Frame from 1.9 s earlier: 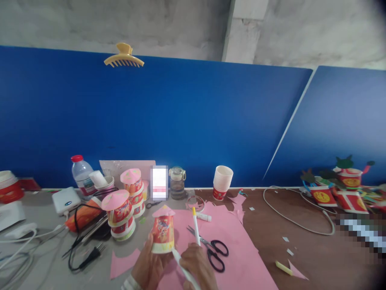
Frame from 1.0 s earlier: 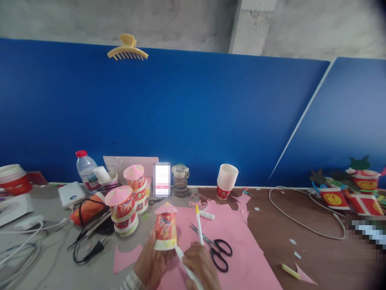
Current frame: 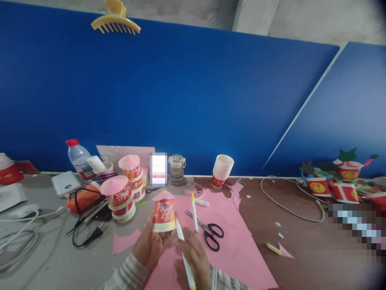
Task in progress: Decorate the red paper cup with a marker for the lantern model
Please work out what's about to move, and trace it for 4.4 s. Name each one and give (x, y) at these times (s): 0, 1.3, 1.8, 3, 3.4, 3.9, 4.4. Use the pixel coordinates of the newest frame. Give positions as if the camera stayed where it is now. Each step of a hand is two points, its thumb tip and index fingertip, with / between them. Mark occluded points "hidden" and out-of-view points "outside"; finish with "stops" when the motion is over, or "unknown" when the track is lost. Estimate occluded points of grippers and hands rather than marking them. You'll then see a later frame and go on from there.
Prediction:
white marker with yellow end: (186, 257) hidden (186, 265) (185, 266) (188, 266) (187, 258) hidden

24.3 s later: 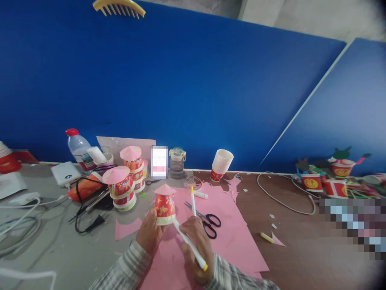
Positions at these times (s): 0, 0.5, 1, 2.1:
white marker with yellow end: (189, 243) (193, 239) (190, 229) (192, 221)
right hand: (184, 242)/(179, 233) (187, 247)/(182, 226) (178, 235)/(184, 214) (180, 229)/(187, 209)

